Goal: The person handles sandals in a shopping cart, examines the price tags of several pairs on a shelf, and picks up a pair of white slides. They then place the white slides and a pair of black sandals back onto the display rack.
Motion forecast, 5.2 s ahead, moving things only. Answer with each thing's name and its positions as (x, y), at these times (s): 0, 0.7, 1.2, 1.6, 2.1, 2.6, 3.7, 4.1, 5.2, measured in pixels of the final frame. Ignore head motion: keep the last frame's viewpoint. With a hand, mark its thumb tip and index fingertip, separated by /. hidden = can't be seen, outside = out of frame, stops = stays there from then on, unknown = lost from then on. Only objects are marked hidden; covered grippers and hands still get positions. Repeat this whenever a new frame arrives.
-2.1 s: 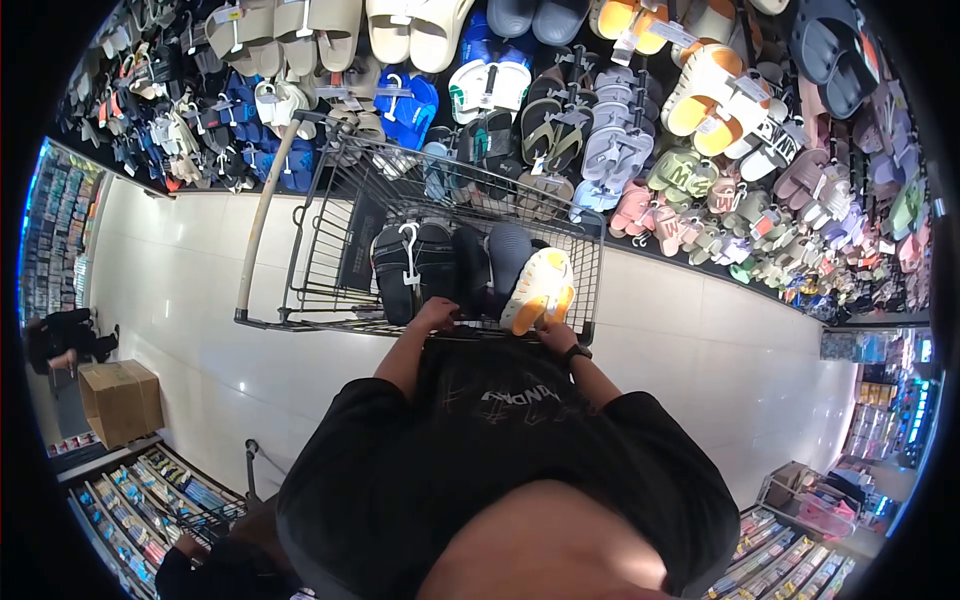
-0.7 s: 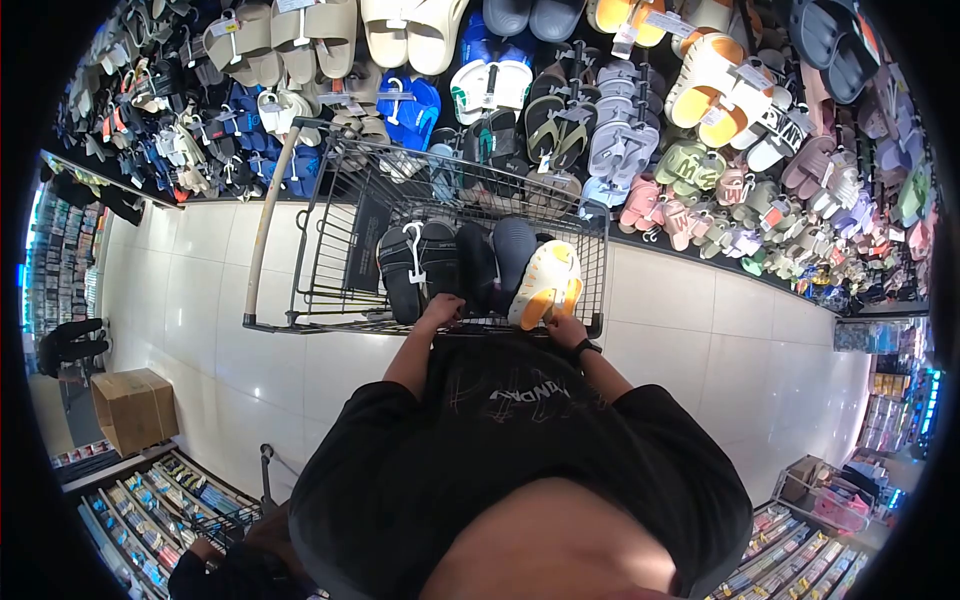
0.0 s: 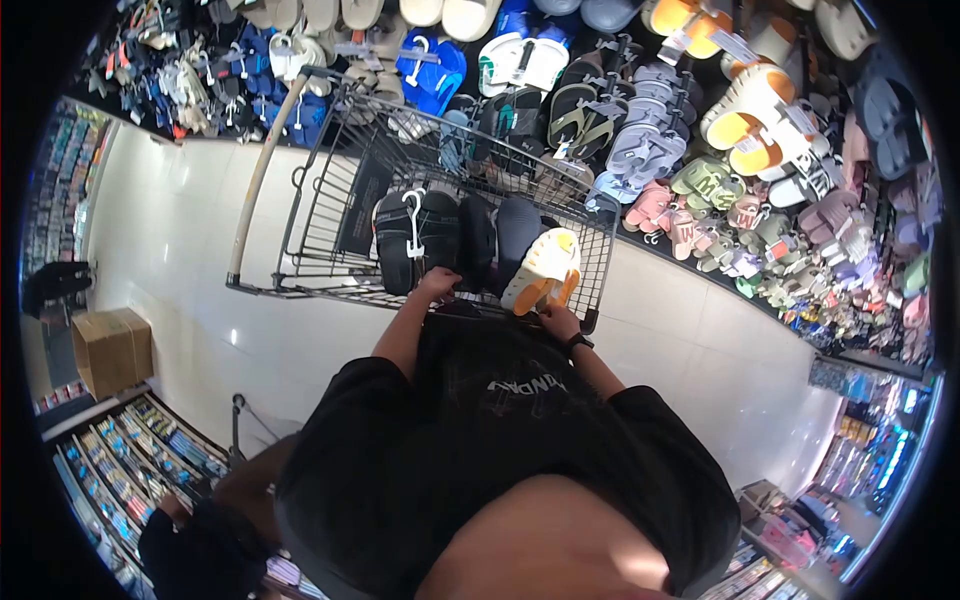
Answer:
metal shopping cart: (442, 210) (435, 199) (445, 214) (454, 225) (499, 251) (526, 285) (531, 258) (520, 247) (529, 251)
black sandals with white hanger: (415, 240) (415, 240) (415, 240) (415, 240) (415, 240) (415, 240) (484, 284) (475, 267) (523, 292)
left hand: (459, 278)/(457, 281) (447, 289)/(439, 282) (441, 296)/(430, 297) (454, 309)/(443, 311) (501, 338)/(488, 338) (531, 354)/(518, 354) (492, 291)/(479, 283) (482, 256)/(471, 241) (565, 340)/(549, 336)
right hand: (542, 315)/(542, 314) (545, 303)/(551, 307) (549, 307)/(554, 310) (558, 321)/(563, 324) (596, 343)/(599, 345) (616, 355)/(618, 357) (605, 348)/(607, 347) (594, 344)/(595, 343) (624, 354)/(622, 350)

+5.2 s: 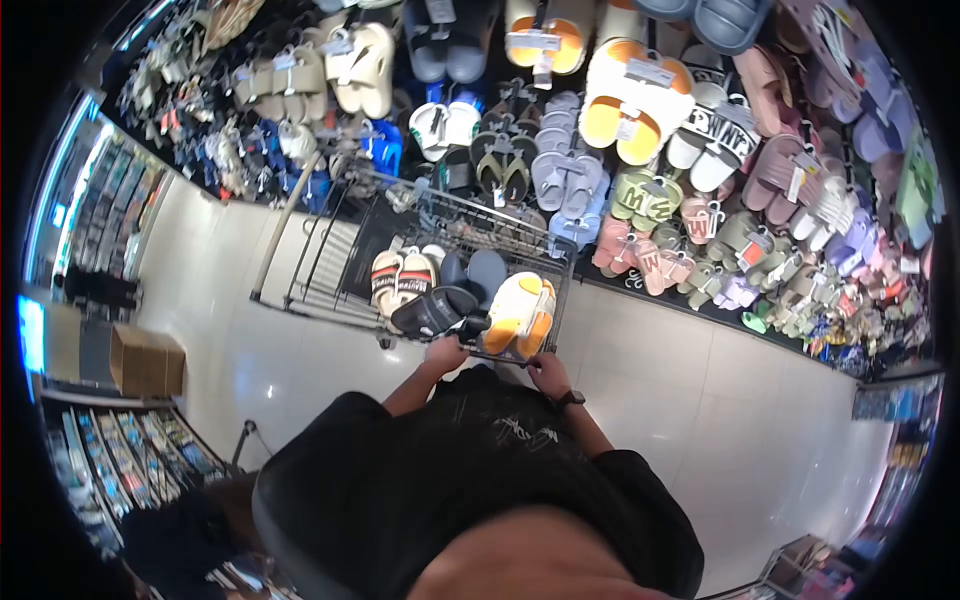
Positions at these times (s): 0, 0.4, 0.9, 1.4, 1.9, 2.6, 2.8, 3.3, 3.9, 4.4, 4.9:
metal shopping cart: (427, 270) (436, 269) (421, 265) (419, 272) (427, 289) (413, 252) (411, 252) (408, 252) (408, 271) (409, 266) (416, 266)
white and orange slides: (519, 313) (519, 313) (515, 314) (516, 302) (515, 303) (504, 205) (515, 143) (524, 57) (526, 85) stops
navy blue slides: (473, 276) (473, 276) (473, 276) (473, 276) (473, 276) (473, 276) (473, 276) (473, 276) (473, 276) (473, 276) (452, 278)
black sandals with white hanger: (438, 312) (426, 296) (395, 292) (392, 291) (386, 285) stops
left hand: (465, 351)/(454, 348) (420, 316)/(412, 319) (393, 308)/(368, 290) (405, 310)/(392, 297) (404, 307)/(395, 308) stops
right hand: (530, 368)/(530, 365) (532, 362)/(533, 360) (534, 318)/(538, 314) (534, 285)/(541, 276) (535, 276)/(535, 277) (520, 179)/(514, 177) (533, 104)/(530, 106) (563, 23)/(557, 23) (542, 44)/(539, 43) (474, 235)/(478, 234) (458, 276)/(455, 276)

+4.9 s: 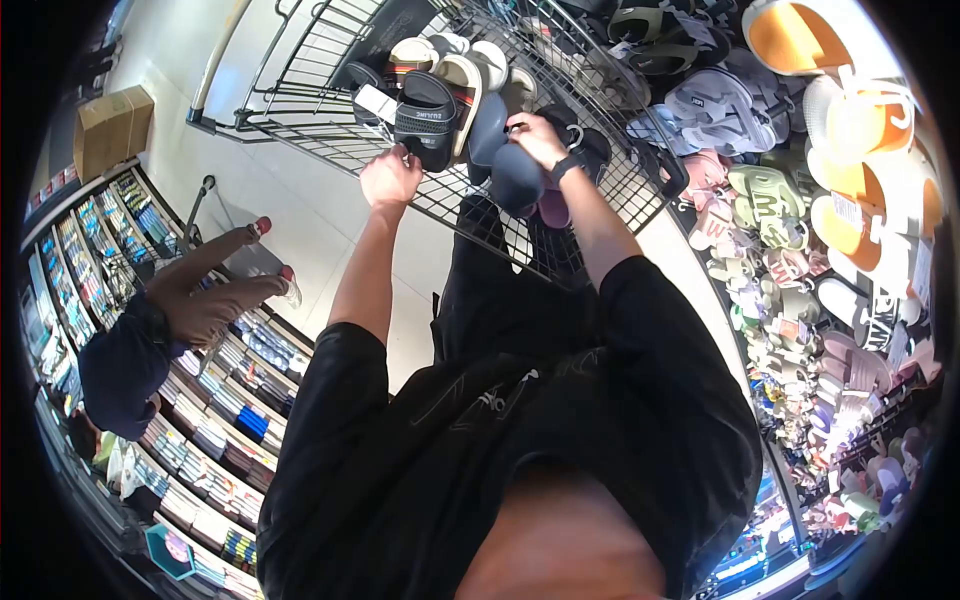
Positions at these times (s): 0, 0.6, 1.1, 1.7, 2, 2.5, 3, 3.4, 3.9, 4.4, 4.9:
metal shopping cart: (458, 105) (455, 97) (435, 86) (421, 80) (418, 67) (406, 73) (405, 58) (407, 50) (448, 95) (525, 147) (519, 137)
navy blue slides: (504, 154) (499, 152) (493, 154) outside outside outside outside stops
left hand: (413, 158)/(403, 157) (415, 160)/(403, 161) (413, 160)/(400, 162) (406, 156)/(395, 159) (404, 153)/(393, 155) (407, 146)/(396, 148) (408, 139)/(398, 142) (409, 134)/(399, 138) (404, 172)/(398, 159) (499, 364)/(494, 371) (539, 227)/(530, 214)
right hand: (511, 133)/(506, 130) (522, 150)/(502, 136) (523, 155)/(519, 153) unknown

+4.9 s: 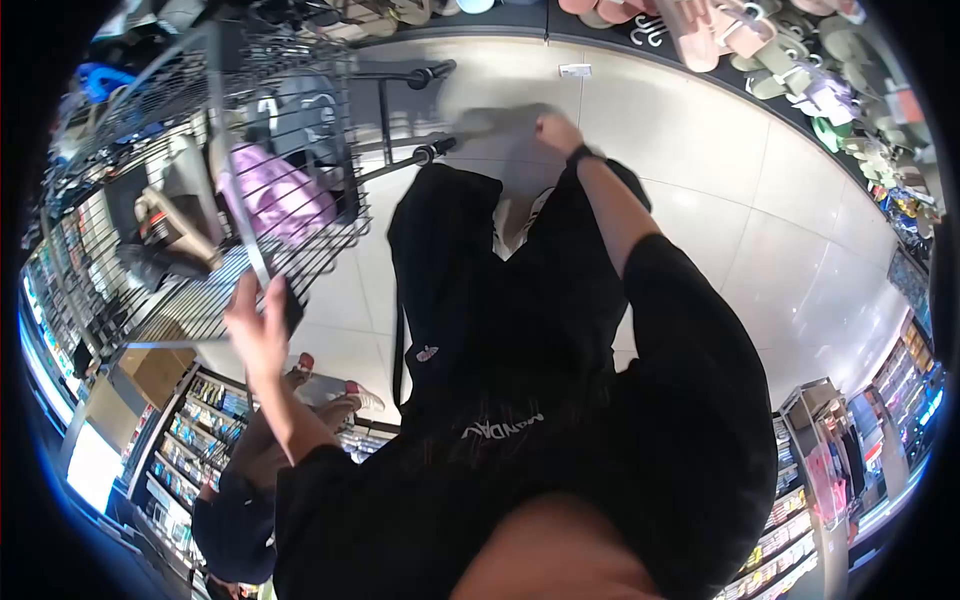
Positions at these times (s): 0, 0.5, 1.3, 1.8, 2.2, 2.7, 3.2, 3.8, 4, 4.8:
metal shopping cart: (210, 195) (228, 197) (217, 215) (220, 188) (185, 176) (130, 209) stops
white price tag: (574, 70) (574, 70) (570, 76) (522, 92) (459, 69) hidden hidden hidden hidden hidden
left hand: (270, 281)/(261, 271) (219, 368)/(199, 332) (206, 352)/(189, 331) (245, 290)/(231, 282) (259, 281)/(246, 279) unknown
right hand: (537, 134)/(537, 134) (569, 62)/(575, 76) (563, 85)/(578, 84) (526, 104)/(531, 99) (499, 78)/(499, 65) unknown

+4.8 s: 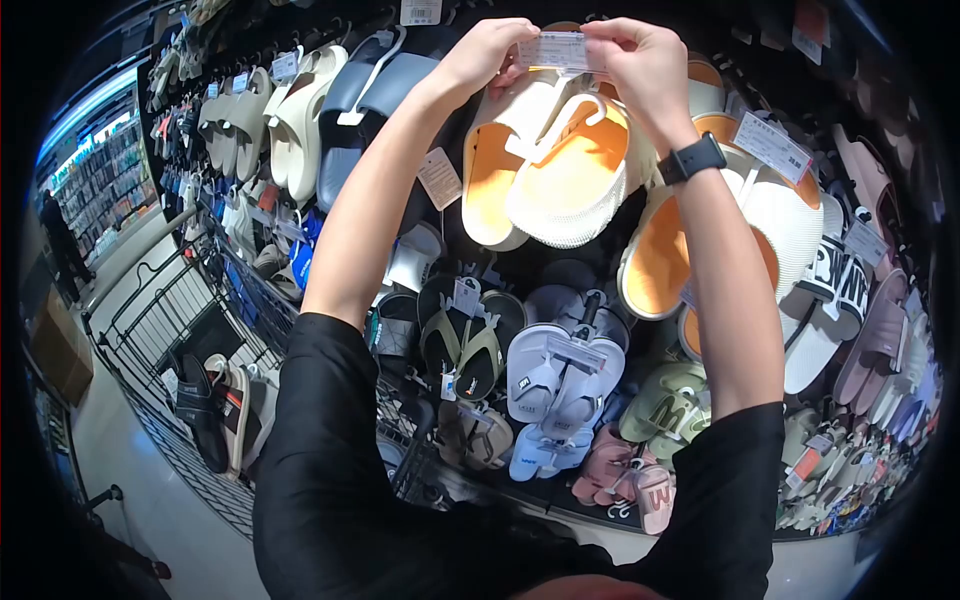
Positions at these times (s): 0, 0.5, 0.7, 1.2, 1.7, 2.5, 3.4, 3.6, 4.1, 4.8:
metal shopping cart: (233, 375) (233, 375) (233, 375) (233, 375) (233, 375) (228, 403) (231, 395) stops
white price tag: (559, 51) (569, 56) (567, 59) (574, 68) (574, 68) (574, 68) (574, 68) (574, 68) hidden hidden
left hand: (535, 29)/(531, 55) (540, 19)/(544, 51) (540, 24)/(542, 56) (496, 24)/(485, 50) (329, 377)/(305, 353) (289, 564)/(280, 549) (162, 593)/(161, 588) (139, 576)/(139, 575) (89, 493)/(97, 498) unknown
right hand: (599, 43)/(585, 27) (613, 34)/(594, 45) (609, 32)/(597, 46) (700, 167)/(730, 128) (335, 586)/(337, 568) outside outside outside (197, 558)/(210, 570) (166, 371)/(181, 368)

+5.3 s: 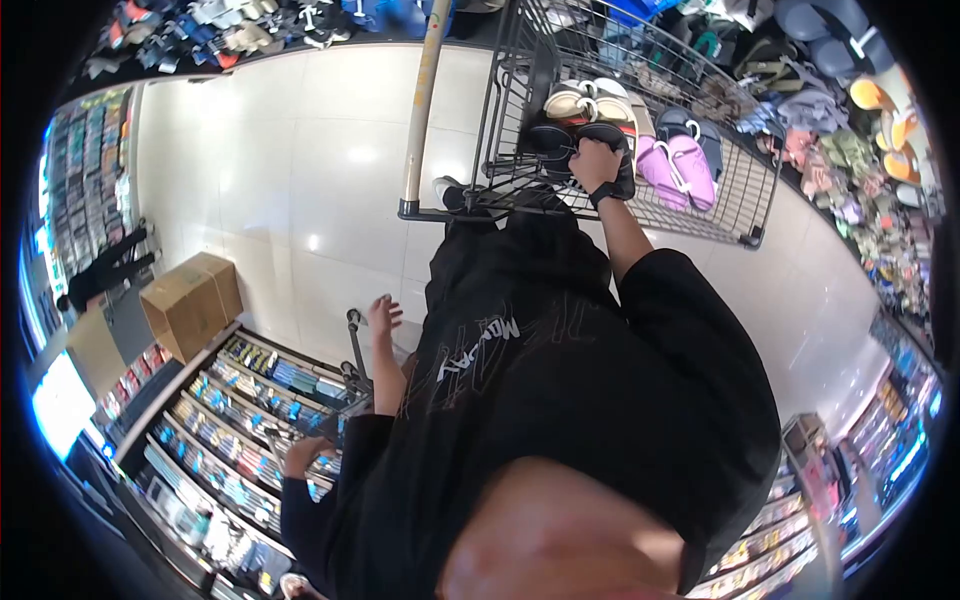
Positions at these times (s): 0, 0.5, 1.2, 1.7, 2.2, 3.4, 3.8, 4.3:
black sandals with white hanger: (578, 154) (578, 153) (578, 150) (575, 144) (577, 151) (577, 147) (596, 147) (596, 136)
left hand: (387, 296)/(389, 295) (338, 243)/(341, 243) (377, 223)/(377, 217) (417, 263)/(417, 260) (425, 290)/(430, 291) (418, 214)/(413, 202) (433, 220)/(427, 209) (435, 217)/(431, 208)
right hand: (575, 154)/(581, 152) (600, 149)/(601, 145) (588, 185)/(587, 169) (597, 173)/(594, 162) (611, 178)/(609, 169) (612, 174)/(610, 164) (631, 146)/(629, 136) (625, 129)/(622, 125)

